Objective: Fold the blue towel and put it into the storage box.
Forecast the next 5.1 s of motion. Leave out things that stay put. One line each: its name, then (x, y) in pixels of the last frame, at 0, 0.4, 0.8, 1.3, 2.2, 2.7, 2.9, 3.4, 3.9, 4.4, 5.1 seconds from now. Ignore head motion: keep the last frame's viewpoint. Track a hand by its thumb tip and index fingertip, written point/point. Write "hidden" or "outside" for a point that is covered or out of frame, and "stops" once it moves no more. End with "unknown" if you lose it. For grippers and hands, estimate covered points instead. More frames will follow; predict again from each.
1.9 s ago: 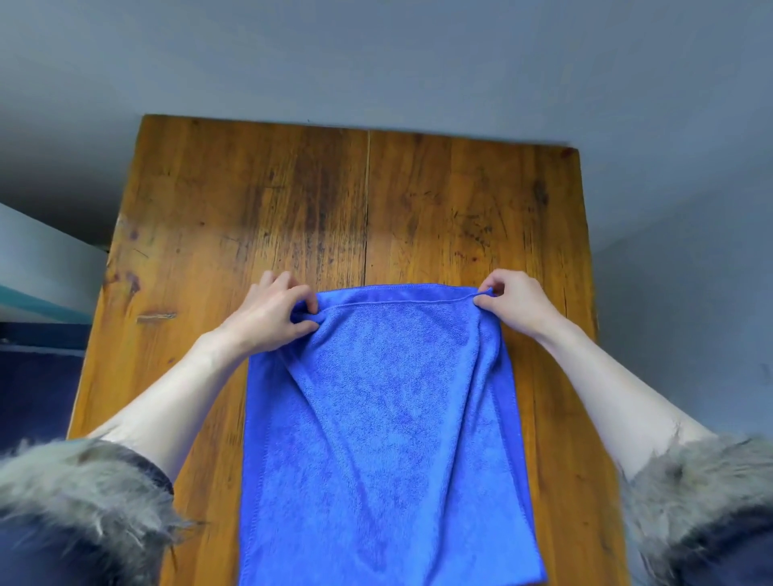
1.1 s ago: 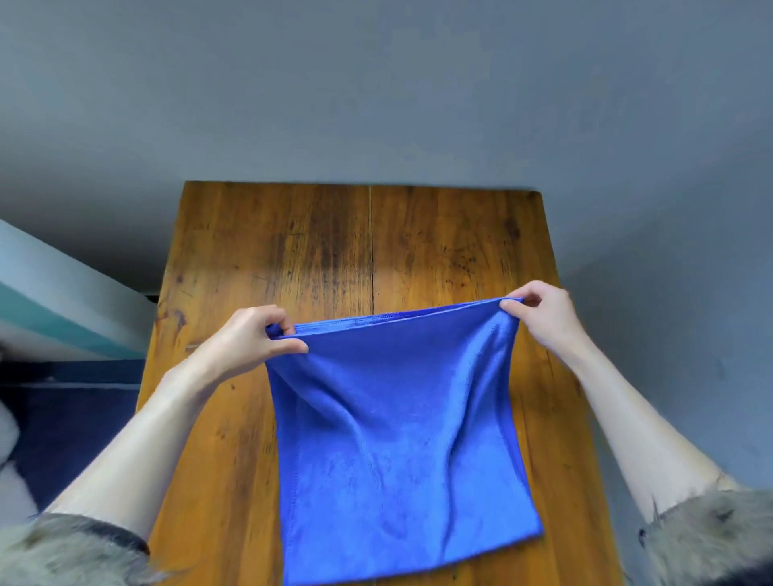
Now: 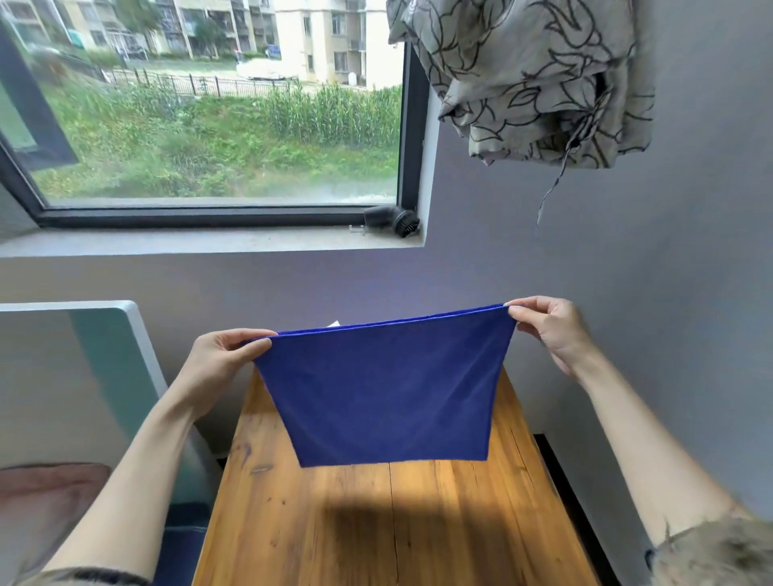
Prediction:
blue towel: (389, 390) (386, 395) (379, 368) (373, 397) (368, 458) (371, 540) (368, 529) (370, 531) (365, 527) (365, 534) (372, 528)
left hand: (270, 341)/(278, 335) (261, 330)/(268, 323) (256, 324)/(259, 315) (262, 334)/(266, 329) (269, 506)/(269, 505) (269, 527)/(271, 529) (272, 502)/(276, 503) (282, 488)/(282, 490) (345, 526)/(344, 498) (296, 519)/(286, 492) (278, 554)/(266, 561)
right hand: (508, 309)/(504, 308) (505, 304)/(505, 303) (502, 305)/(490, 296) (480, 309)/(473, 313) (481, 458)/(476, 457) (470, 493)/(466, 490) (454, 465)/(450, 462) (443, 457)/(442, 454) (370, 502)/(372, 479) (431, 500)/(435, 474) (344, 567)/(347, 530)

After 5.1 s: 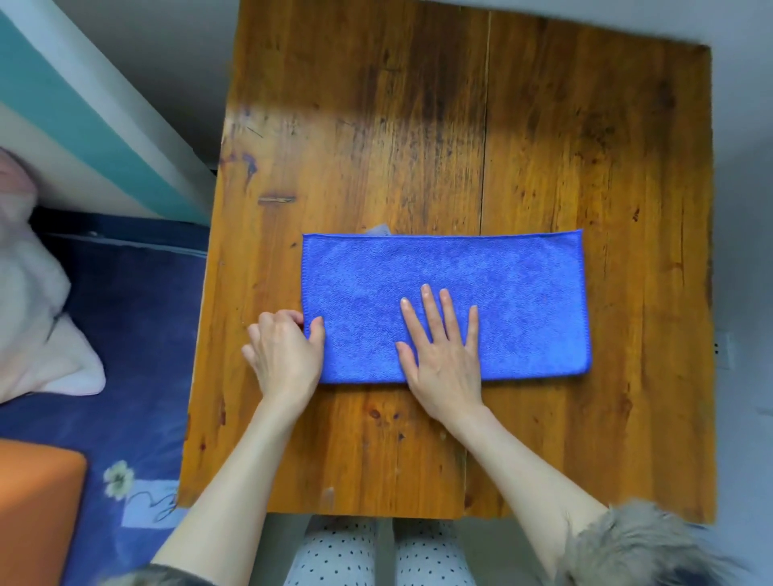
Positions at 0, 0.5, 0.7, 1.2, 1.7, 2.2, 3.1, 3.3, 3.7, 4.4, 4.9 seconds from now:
blue towel: (444, 306) (443, 307) (449, 308) (545, 299) (520, 300) (526, 303) (530, 304) (519, 306) (526, 305) (519, 305) (430, 366)
left hand: (312, 315)/(296, 318) (322, 324)/(315, 302) (329, 324)/(325, 292) (516, 296)/(519, 263) (580, 314)/(575, 287) (524, 313)/(518, 268) (520, 298)/(515, 258) (517, 298)/(512, 259) (491, 297)/(472, 252) (469, 300)/(455, 283) (356, 382)/(338, 360)
right hand: (402, 342)/(407, 301) (412, 336)/(430, 287) (412, 337)/(428, 288) (556, 327)/(546, 310) (588, 322)/(563, 322) (560, 289)/(562, 285) (573, 264)/(570, 242) (541, 283)/(542, 246) (575, 283)/(585, 250) (560, 291)/(560, 298) (487, 318)/(479, 302)

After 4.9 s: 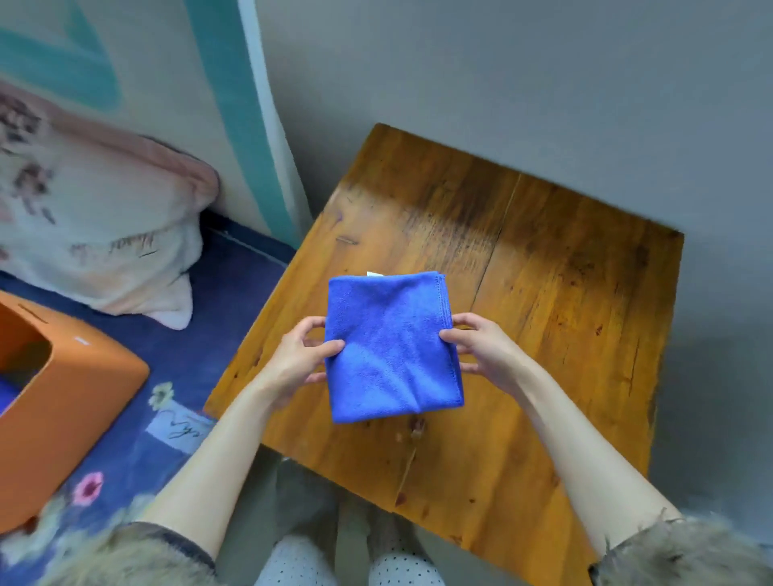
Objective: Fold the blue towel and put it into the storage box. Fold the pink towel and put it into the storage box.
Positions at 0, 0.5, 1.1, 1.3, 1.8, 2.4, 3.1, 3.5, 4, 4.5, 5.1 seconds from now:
blue towel: (393, 347) outside outside outside (18, 370) (10, 369) (46, 371) (37, 363) (37, 363) (37, 363) hidden
left hand: (346, 340)/(341, 322) outside outside outside outside (32, 409)/outside (52, 398)/(10, 367) outside outside outside unknown
right hand: (439, 334)/(438, 324) (68, 330)/(68, 320) outside outside (35, 343)/(46, 335) (35, 359)/outside (94, 354)/(44, 338) outside outside/(8, 353) outside unknown

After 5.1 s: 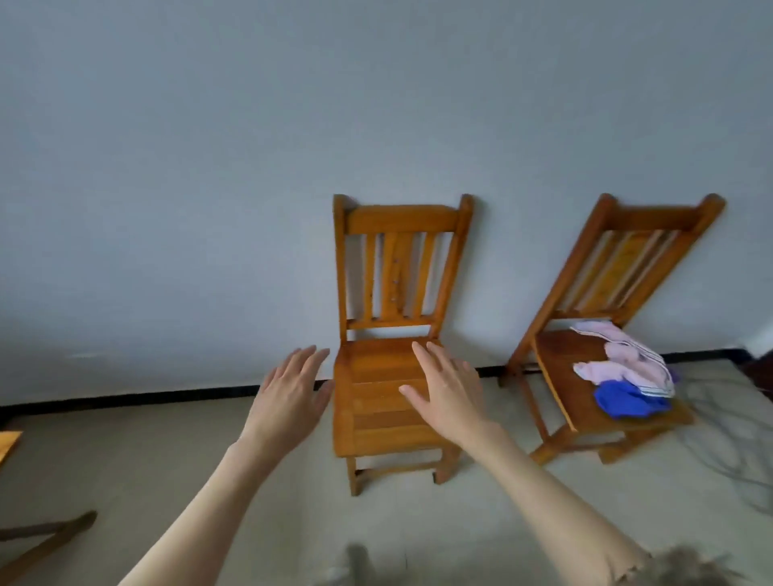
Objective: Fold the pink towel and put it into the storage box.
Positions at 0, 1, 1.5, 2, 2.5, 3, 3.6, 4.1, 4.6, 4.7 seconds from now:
pink towel with striped border: (628, 359) (628, 359) (628, 359) (639, 369) (663, 330) (691, 258) (641, 214) (455, 322) (110, 578) outside
left hand: (335, 376)/(326, 343) (655, 332)/(652, 323) (675, 354)/(673, 350) (649, 358)/(650, 356) (673, 321)/(671, 323) (690, 214)/(692, 214) (668, 123)/(665, 126) (399, 277)/(399, 271) outside outside
right hand: (399, 378)/(415, 336) (721, 363)/(733, 353) (718, 364)/(719, 367) (666, 382)/(663, 388) (687, 318)/(680, 320) (724, 215)/(717, 218) (694, 132)/(690, 136) (489, 193)/(500, 194) outside/(30, 399) outside

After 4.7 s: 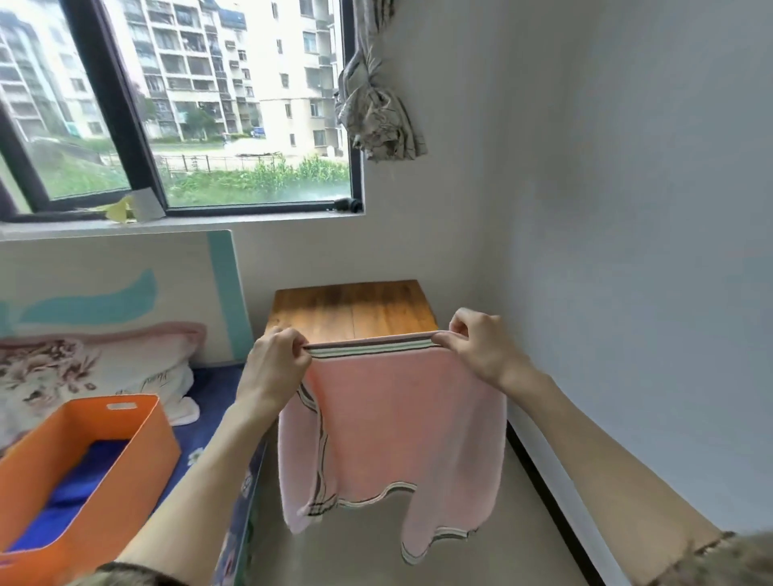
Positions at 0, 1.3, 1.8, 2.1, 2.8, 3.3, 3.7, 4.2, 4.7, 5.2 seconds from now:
pink towel with striped border: (389, 429) (346, 320) (360, 321) (358, 326) (346, 323) (336, 324) stops
left hand: (298, 348)/(306, 346) (311, 285)/(312, 291) (323, 307)/(326, 308) (332, 334)/(329, 333) (288, 311)/(289, 311) (272, 336)/(265, 336) (271, 331)/(271, 328) (292, 319)/(288, 315) (285, 342)/(283, 338) (287, 345)/(285, 342)
right hand: (430, 335)/(453, 341) (376, 275)/(382, 279) (374, 297)/(376, 295) (352, 324)/(355, 318) (356, 334)/(356, 326) (297, 340)/(303, 325) (295, 351)/(301, 332) (301, 340)/(308, 323) (297, 349)/(306, 338) (304, 343)/(311, 336)

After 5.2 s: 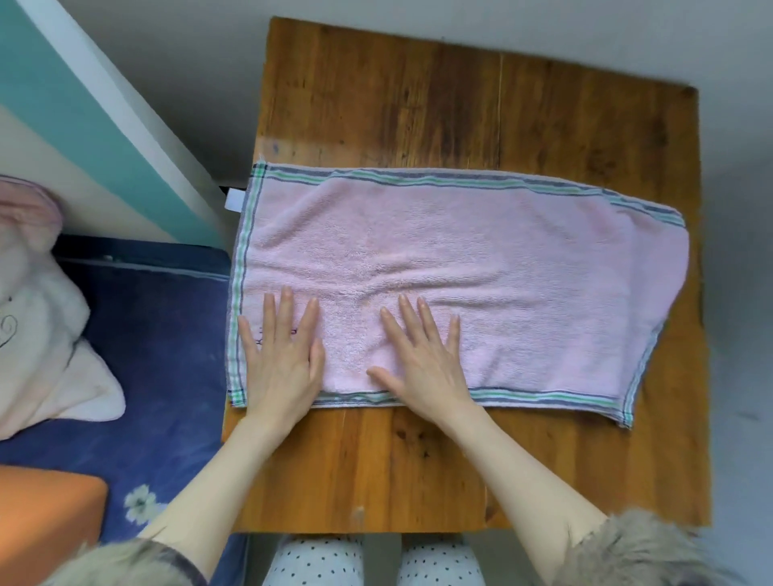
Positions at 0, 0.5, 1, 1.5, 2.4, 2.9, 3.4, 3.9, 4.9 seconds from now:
pink towel with striped border: (453, 292) (447, 298) (462, 299) (527, 316) (463, 298) (454, 293) (417, 297) (368, 292) (437, 366)
left hand: (316, 338)/(310, 299) (550, 386)/(545, 349) (592, 392)/(573, 346) (565, 387)/(575, 353) (630, 361)/(632, 368) (618, 351)/(590, 355) (400, 360)/(381, 372) (210, 377)/(219, 397) (309, 266)/(310, 268)
right hand: (368, 367)/(383, 303) (641, 391)/(649, 378) (627, 400)/(622, 400) (713, 417)/(708, 421) (711, 251)/(681, 273) (703, 218)/(704, 215) (514, 125)/(504, 122) (290, 172)/(300, 141) (492, 317)/(504, 322)

